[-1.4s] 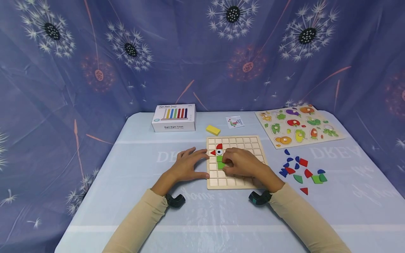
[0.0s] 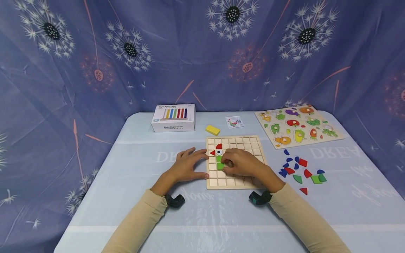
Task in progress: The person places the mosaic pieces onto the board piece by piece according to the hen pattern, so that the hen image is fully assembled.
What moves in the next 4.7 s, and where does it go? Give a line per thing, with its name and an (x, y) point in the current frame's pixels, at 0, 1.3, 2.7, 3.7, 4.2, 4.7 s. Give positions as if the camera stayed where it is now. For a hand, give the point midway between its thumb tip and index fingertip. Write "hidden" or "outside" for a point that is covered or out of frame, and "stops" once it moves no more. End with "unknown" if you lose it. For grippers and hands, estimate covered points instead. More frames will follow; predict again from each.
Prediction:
right hand: (223, 168) (274, 166) (326, 182) (327, 178) stops

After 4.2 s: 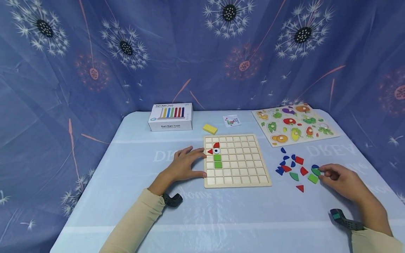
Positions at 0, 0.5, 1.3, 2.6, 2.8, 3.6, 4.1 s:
dark green quarter-circle tile: (316, 172) (317, 170) (292, 156) (219, 172) stops
right hand: (323, 176) (324, 175) (296, 160) (222, 174) stops

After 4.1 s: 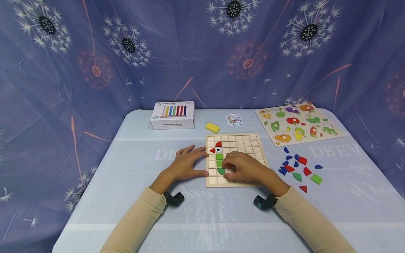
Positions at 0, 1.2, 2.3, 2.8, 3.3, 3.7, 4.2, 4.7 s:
light green square tile: (316, 179) (316, 178) (317, 178) (309, 170) (282, 161) (254, 158) (230, 171) (229, 172)
right hand: (224, 174) (319, 180) (321, 184) (313, 177) (286, 165) (258, 160) (234, 173) (232, 175)

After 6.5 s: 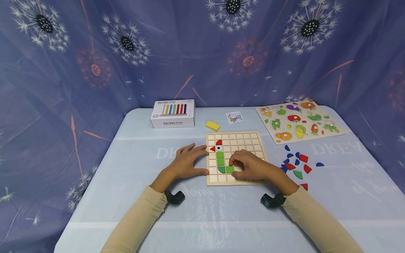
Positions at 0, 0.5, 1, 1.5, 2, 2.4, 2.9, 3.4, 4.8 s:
dark green quarter-circle tile: (298, 174) (298, 174) (298, 174) (298, 171) (296, 170) (296, 170) (293, 166) (286, 164) (238, 168)
right hand: (232, 173) (260, 170) (302, 178) (301, 175) (295, 175) (294, 175) (294, 171) (286, 168) (236, 172)

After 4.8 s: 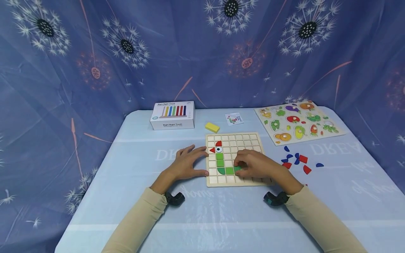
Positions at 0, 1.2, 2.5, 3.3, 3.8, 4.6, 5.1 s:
right hand: (236, 173) (237, 173) (243, 168) (306, 167) (306, 188) (310, 190) (308, 187)

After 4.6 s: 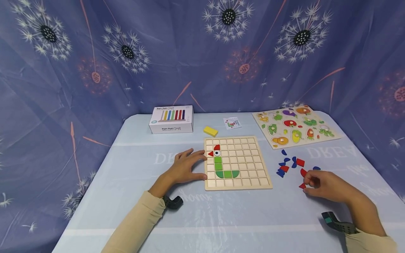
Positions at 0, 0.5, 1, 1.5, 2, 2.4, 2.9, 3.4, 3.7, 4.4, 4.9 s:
red triangle tile: (302, 186) (301, 185) (287, 179) (258, 173) (233, 179) (231, 182) stops
right hand: (307, 192) (304, 190) (291, 183) (260, 178) (234, 183) (231, 185) (230, 185) (230, 185) (230, 185) (235, 178) (283, 170)

